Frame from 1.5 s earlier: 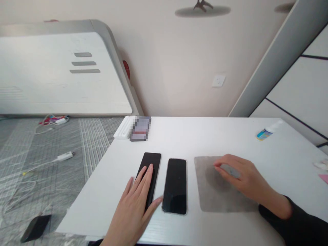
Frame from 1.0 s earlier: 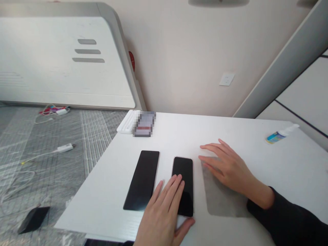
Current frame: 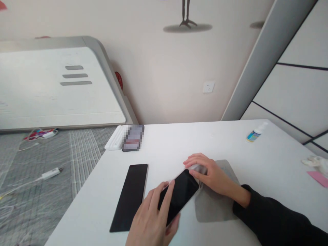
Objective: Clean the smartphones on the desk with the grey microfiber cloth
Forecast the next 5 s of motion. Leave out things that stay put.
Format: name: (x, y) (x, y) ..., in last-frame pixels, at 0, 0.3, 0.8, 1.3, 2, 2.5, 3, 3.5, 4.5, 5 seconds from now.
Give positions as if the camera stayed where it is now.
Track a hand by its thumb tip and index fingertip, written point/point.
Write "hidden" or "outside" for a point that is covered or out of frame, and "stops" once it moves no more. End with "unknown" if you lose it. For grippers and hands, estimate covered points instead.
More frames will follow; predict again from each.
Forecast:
lilac smartphone with black screen: (178, 195) (177, 197) (178, 191) (174, 181) (176, 181) (177, 188) (170, 188) (172, 196) (178, 199) (191, 195)
clear phone case: (179, 195) (177, 197) (179, 188) (175, 181) (177, 180) (181, 180) (190, 178) (189, 152) (192, 146) (192, 146)
grey microfiber cloth: (216, 197) (216, 197) (216, 197) (216, 197) (216, 197) (216, 197) (216, 197) (216, 197) (220, 191) (209, 158)
left hand: (172, 207)/(173, 183) (168, 205)/(171, 181) (163, 195)/(177, 176) (167, 189)/(170, 165) (169, 188)/(172, 164) (168, 193)/(173, 164) (168, 199)/(167, 166) (171, 207)/(165, 172) (177, 210)/(175, 178) (192, 218)/(181, 173)
right hand: (189, 171)/(185, 169) (192, 176)/(185, 173) (197, 181)/(190, 178) (198, 181)/(183, 158) (198, 186)/(185, 158) (197, 185)/(186, 162) (197, 187)/(184, 160) (206, 150)/(200, 140) (200, 165)/(200, 165) (211, 175)/(208, 175)

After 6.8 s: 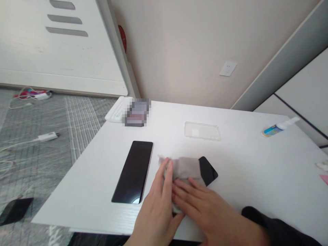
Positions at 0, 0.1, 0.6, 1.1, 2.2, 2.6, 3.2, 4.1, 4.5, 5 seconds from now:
lilac smartphone with black screen: (206, 172) (201, 173) (185, 190) (196, 183) (205, 163) (200, 164) (202, 165) (205, 164) (203, 164) (183, 197)
grey microfiber cloth: (183, 173) (178, 176) (202, 167) (190, 173) (193, 180) (190, 186) (188, 179) (187, 168) (186, 177) (195, 173)
left hand: (172, 202)/(170, 166) (172, 202)/(169, 165) (182, 201)/(172, 165) (181, 200)/(172, 166) (190, 202)/(173, 165) (192, 204)/(174, 164) (184, 198)/(173, 165) (180, 199)/(171, 165) (180, 198)/(172, 165) (183, 198)/(173, 165)
right hand: outside/(175, 189) outside/(171, 195) (204, 217)/(197, 173) (194, 241)/(183, 182) outside/(192, 185) (206, 240)/(191, 186) (197, 238)/(183, 183) (190, 225)/(179, 176) (199, 231)/(185, 184) (199, 217)/(191, 178)

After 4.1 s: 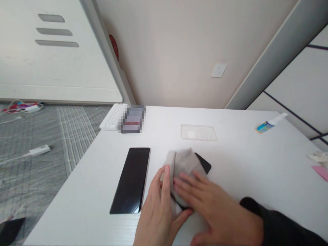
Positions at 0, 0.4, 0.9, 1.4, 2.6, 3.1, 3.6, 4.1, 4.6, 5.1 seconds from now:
lilac smartphone with black screen: (202, 165) (200, 165) (183, 201) (184, 193) (186, 193) (201, 162) (187, 179) (186, 190) (186, 186) (186, 188)
grey microfiber cloth: (184, 171) (185, 180) (193, 175) (193, 167) (193, 165) (182, 181) (193, 178) (197, 164) (197, 155) (198, 159)
left hand: (180, 203)/(168, 170) (180, 202)/(169, 169) (183, 202)/(171, 169) (180, 205)/(170, 169) (182, 202)/(173, 168) (181, 203)/(171, 169) (182, 203)/(173, 168) (182, 201)/(173, 168) (183, 200)/(168, 172) (179, 200)/(175, 182)
right hand: (191, 230)/(177, 180) (201, 235)/(184, 187) (200, 220)/(189, 181) (196, 232)/(181, 179) (194, 221)/(184, 174) (188, 224)/(175, 180) (207, 236)/(191, 186) (199, 223)/(189, 176) (201, 194)/(195, 160) (204, 197)/(199, 162)

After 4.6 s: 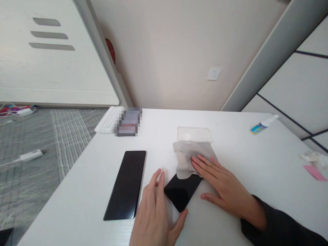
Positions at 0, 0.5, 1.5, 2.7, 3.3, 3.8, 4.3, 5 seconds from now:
lilac smartphone with black screen: (183, 189) (183, 191) (182, 204) (184, 198) (180, 204) (187, 195) (192, 182) (199, 167)
grey microfiber cloth: (193, 158) (194, 161) (192, 173) (183, 188) (192, 174) (186, 187) (173, 203) (185, 179)
left hand: (180, 204)/(165, 175) (175, 204)/(172, 186) (172, 209)/(180, 198) (173, 208)/(178, 201) (178, 206)/(182, 199) (182, 208)/(182, 201) (178, 208)/(177, 196) (179, 210)/(180, 208)
right hand: (198, 197)/(192, 163) (200, 200)/(196, 165) (194, 220)/(186, 179) (193, 231)/(181, 193) (194, 220)/(187, 178) (206, 226)/(194, 176) (174, 221)/(166, 183) (173, 233)/(160, 188)

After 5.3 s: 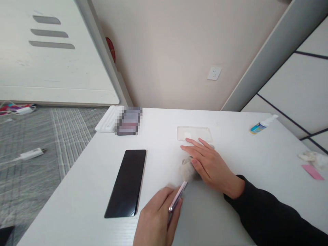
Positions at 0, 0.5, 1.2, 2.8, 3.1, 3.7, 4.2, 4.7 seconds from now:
lilac smartphone with black screen: (180, 192) (185, 193) (183, 192) (175, 200) (172, 195) (189, 185) (209, 175) (195, 180)
grey microfiber cloth: (189, 169) (187, 171) (189, 170) (175, 183) (181, 175) (192, 213) (200, 160) (185, 165)
left hand: (179, 200)/(185, 194) (187, 206)/(183, 190) (181, 207)/(179, 184) (181, 206)/(175, 207) (177, 203)/(176, 207) unknown
right hand: (192, 158)/(182, 148) (189, 160)/(182, 162) (189, 159)/(188, 167) (175, 219)/(164, 175) (177, 199)/(172, 166) (191, 195)/(185, 192) (206, 193)/(198, 156) (203, 181)/(178, 173)

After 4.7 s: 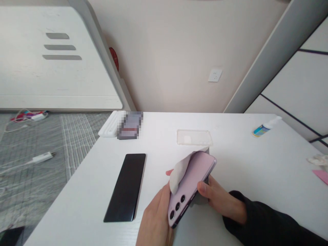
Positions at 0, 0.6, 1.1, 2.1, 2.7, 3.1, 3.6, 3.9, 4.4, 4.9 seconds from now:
lilac smartphone with black screen: (193, 186) (192, 184) (176, 196) (185, 188) (189, 183) (189, 189) (185, 192) stops
grey microfiber cloth: (181, 171) (184, 172) (193, 195) (172, 147) (164, 159) (195, 160) (196, 166) stops
left hand: (174, 205)/(177, 178) (184, 221)/(173, 179) (163, 205)/(168, 188) (180, 163)/(169, 145) (171, 162)/(173, 148) (158, 147)/(193, 157) (156, 147)/(191, 158) (155, 149)/(187, 154) (156, 149)/(186, 154) (156, 150)/(185, 154)
right hand: (199, 188)/(175, 179) (194, 181)/(176, 175) (211, 167)/(177, 177) (194, 164)/(168, 178) (193, 162)/(172, 177) (194, 169)/(172, 197) (190, 173)/(167, 188) (190, 174)/(166, 193) (190, 175)/(170, 196) (190, 175)/(172, 196)

